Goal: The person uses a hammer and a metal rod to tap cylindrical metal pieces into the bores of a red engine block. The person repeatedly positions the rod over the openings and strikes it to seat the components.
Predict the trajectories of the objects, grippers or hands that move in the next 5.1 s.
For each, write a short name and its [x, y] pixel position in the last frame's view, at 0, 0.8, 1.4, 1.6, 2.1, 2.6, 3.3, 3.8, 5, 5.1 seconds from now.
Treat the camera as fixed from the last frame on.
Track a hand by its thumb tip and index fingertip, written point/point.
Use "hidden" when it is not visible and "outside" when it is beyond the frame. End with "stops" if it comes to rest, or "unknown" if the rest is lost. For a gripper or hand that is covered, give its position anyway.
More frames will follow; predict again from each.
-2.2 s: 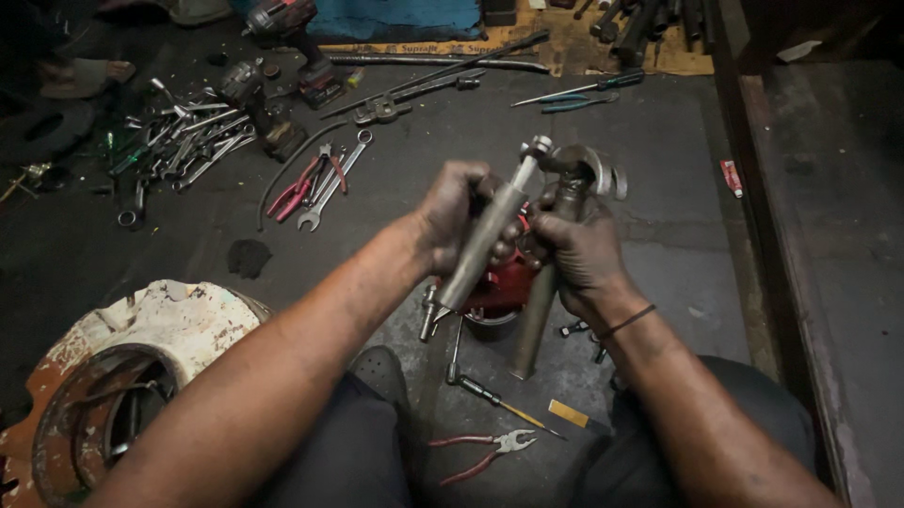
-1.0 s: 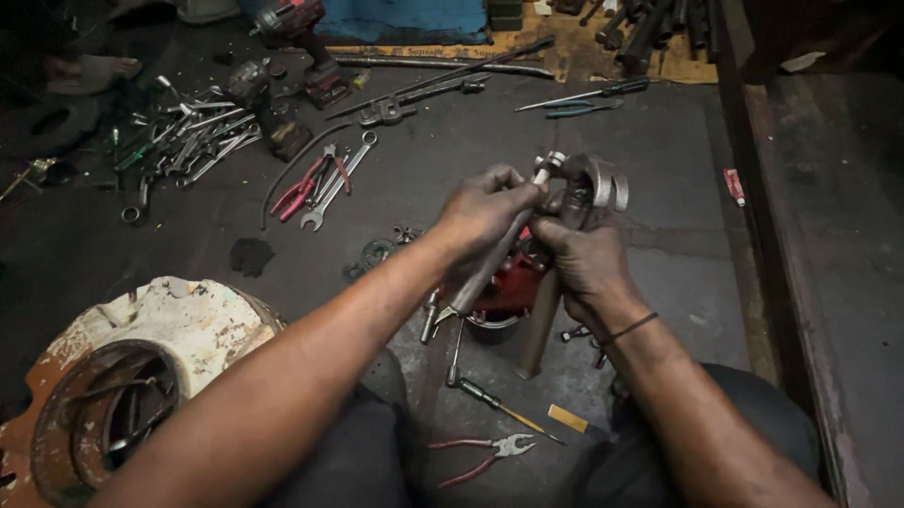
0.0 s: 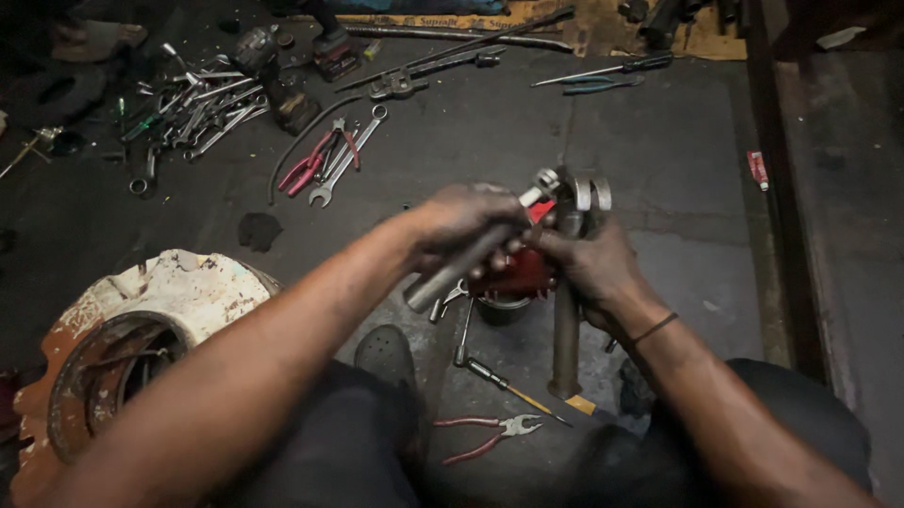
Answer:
claw hammer with metal handle: [569, 275] [636, 294] [628, 279] [613, 273] [600, 271] [651, 290] [661, 300] [653, 300] [536, 388] [539, 395]
steel cylindrical plunger: [459, 265] [423, 356] [365, 288] [356, 243] [447, 273] [479, 267] [504, 195] [532, 200] stops
small silver connecting rod: [538, 189] [442, 294] [409, 224] [439, 165] [551, 206] [633, 211] [635, 229] [628, 227] [431, 320] [431, 320]
left hand: [524, 209]/[529, 222] [432, 306]/[442, 322] [414, 228]/[407, 222] [429, 185]/[415, 190] [555, 229]/[541, 215] [519, 206]/[518, 213] [531, 228]/[503, 198] [561, 207]/[538, 189] [557, 205]/[542, 190] [552, 204]/[540, 188]
right hand: [530, 237]/[539, 228] [612, 238]/[618, 222] [609, 211]/[603, 217] [600, 189]/[594, 193] [574, 198]/[584, 190] [646, 225]/[660, 205] [645, 237]/[660, 220] [643, 237]/[655, 215] [484, 349]/[497, 341] [495, 361]/[504, 352]

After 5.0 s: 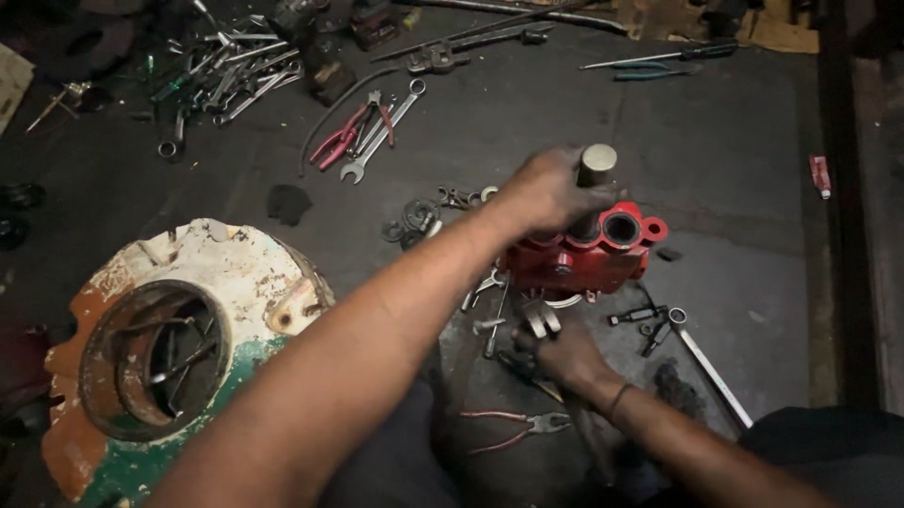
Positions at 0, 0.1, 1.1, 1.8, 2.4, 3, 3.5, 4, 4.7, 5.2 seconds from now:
claw hammer with metal handle: [571, 384] [573, 391] [698, 148] [766, 124] [822, 79] [837, 20] [741, 227] [900, 135] outside outside
steel cylindrical plunger: [592, 186] [580, 183] [601, 166] [598, 181] [596, 179] [609, 185] [588, 219] stops
left hand: [617, 198]/[600, 181] [612, 197]/[598, 179] [626, 192]/[613, 164] [627, 198]/[610, 167] [623, 200]/[606, 171] [622, 206]/[607, 175] [539, 233]/[560, 190] [539, 247]/[551, 202] [539, 252]/[554, 198] [541, 250]/[555, 189]
right hand: [519, 340]/[532, 332] [530, 353]/[538, 344] [672, 160]/[698, 133] [750, 135]/[761, 81] [768, 110]/[821, 78] [824, 97]/[848, 39] [768, 273]/[785, 241] [758, 184]/[788, 144] [757, 205]/[797, 178] [840, 170]/outside

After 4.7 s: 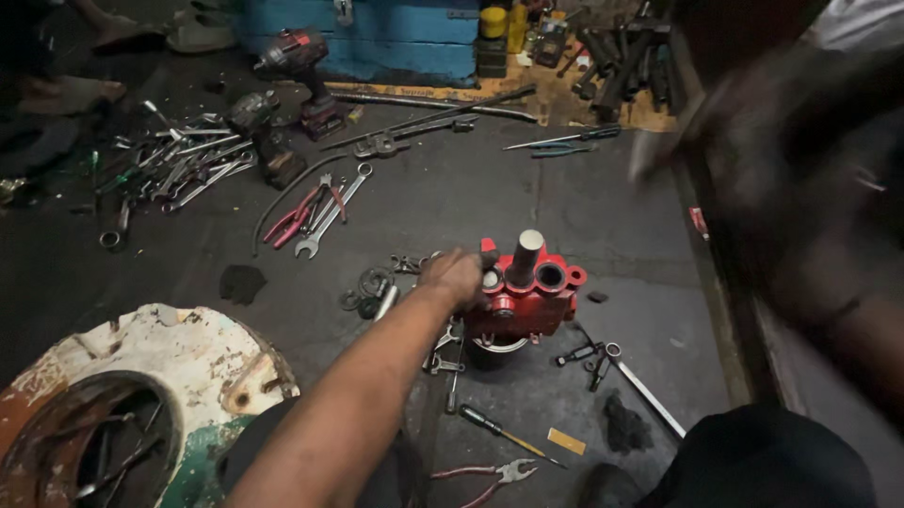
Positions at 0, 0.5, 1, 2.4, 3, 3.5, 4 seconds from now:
claw hammer with metal handle: [720, 127] [730, 140] [599, 276] hidden [593, 292] [584, 301] [585, 302]
right hand: [640, 249]/[662, 228] [683, 220]/[712, 164] [641, 313]/[637, 294] [751, 176]/[763, 158] [634, 326]/[624, 316] [615, 343]/[608, 336] [613, 349]/[602, 327]

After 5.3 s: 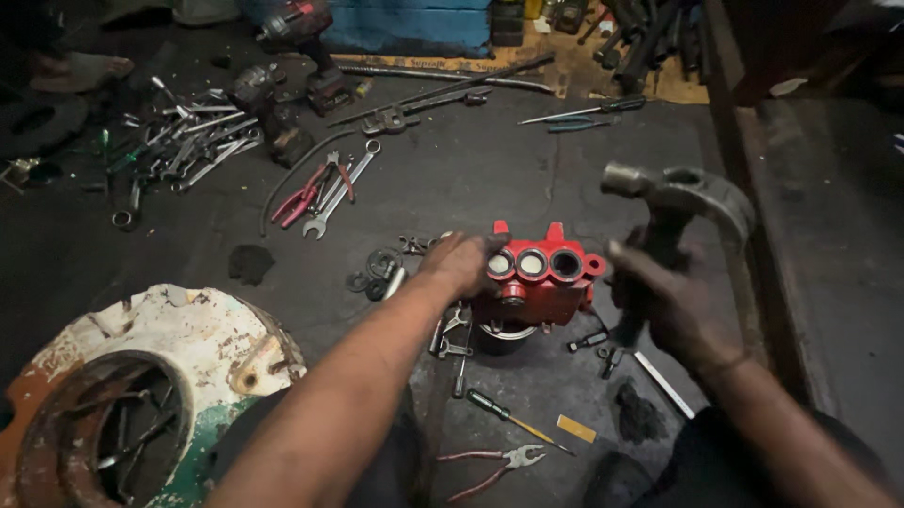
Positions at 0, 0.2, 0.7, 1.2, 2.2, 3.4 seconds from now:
claw hammer with metal handle: [657, 247] [628, 239] [646, 298] [792, 329] [760, 348] [675, 337]
left hand: [496, 290]/[508, 235] [499, 291]/[504, 233] [500, 294]/[467, 216] [453, 413]/[446, 385] [468, 402]/[459, 395] [418, 344]/[407, 344]
right hand: [616, 253]/[622, 267] [600, 203]/[606, 237] [652, 240]/[649, 248] [792, 276]/[799, 280] [743, 295]/[748, 295] [646, 300]/[650, 311]

